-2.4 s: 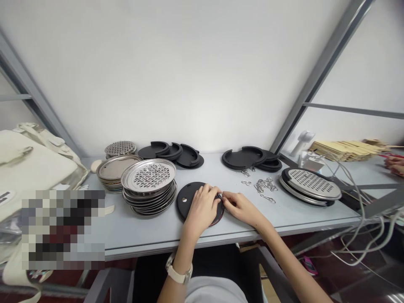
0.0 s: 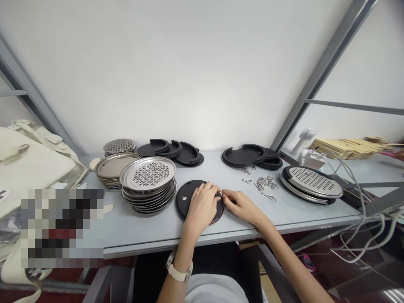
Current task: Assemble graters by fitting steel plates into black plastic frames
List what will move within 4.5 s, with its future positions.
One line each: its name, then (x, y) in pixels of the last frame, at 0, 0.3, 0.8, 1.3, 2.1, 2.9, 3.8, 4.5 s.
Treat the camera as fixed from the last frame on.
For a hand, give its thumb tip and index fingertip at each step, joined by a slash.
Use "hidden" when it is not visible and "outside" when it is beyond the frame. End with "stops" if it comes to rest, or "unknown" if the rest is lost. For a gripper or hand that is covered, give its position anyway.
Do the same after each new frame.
right hand: (223, 197)/(226, 204) (223, 196)/(227, 204) (223, 196)/(228, 205) (221, 195)/(227, 205) (220, 196)/(223, 205) (220, 194)/(222, 197) (221, 196)/(221, 196) (222, 193)/(225, 199)

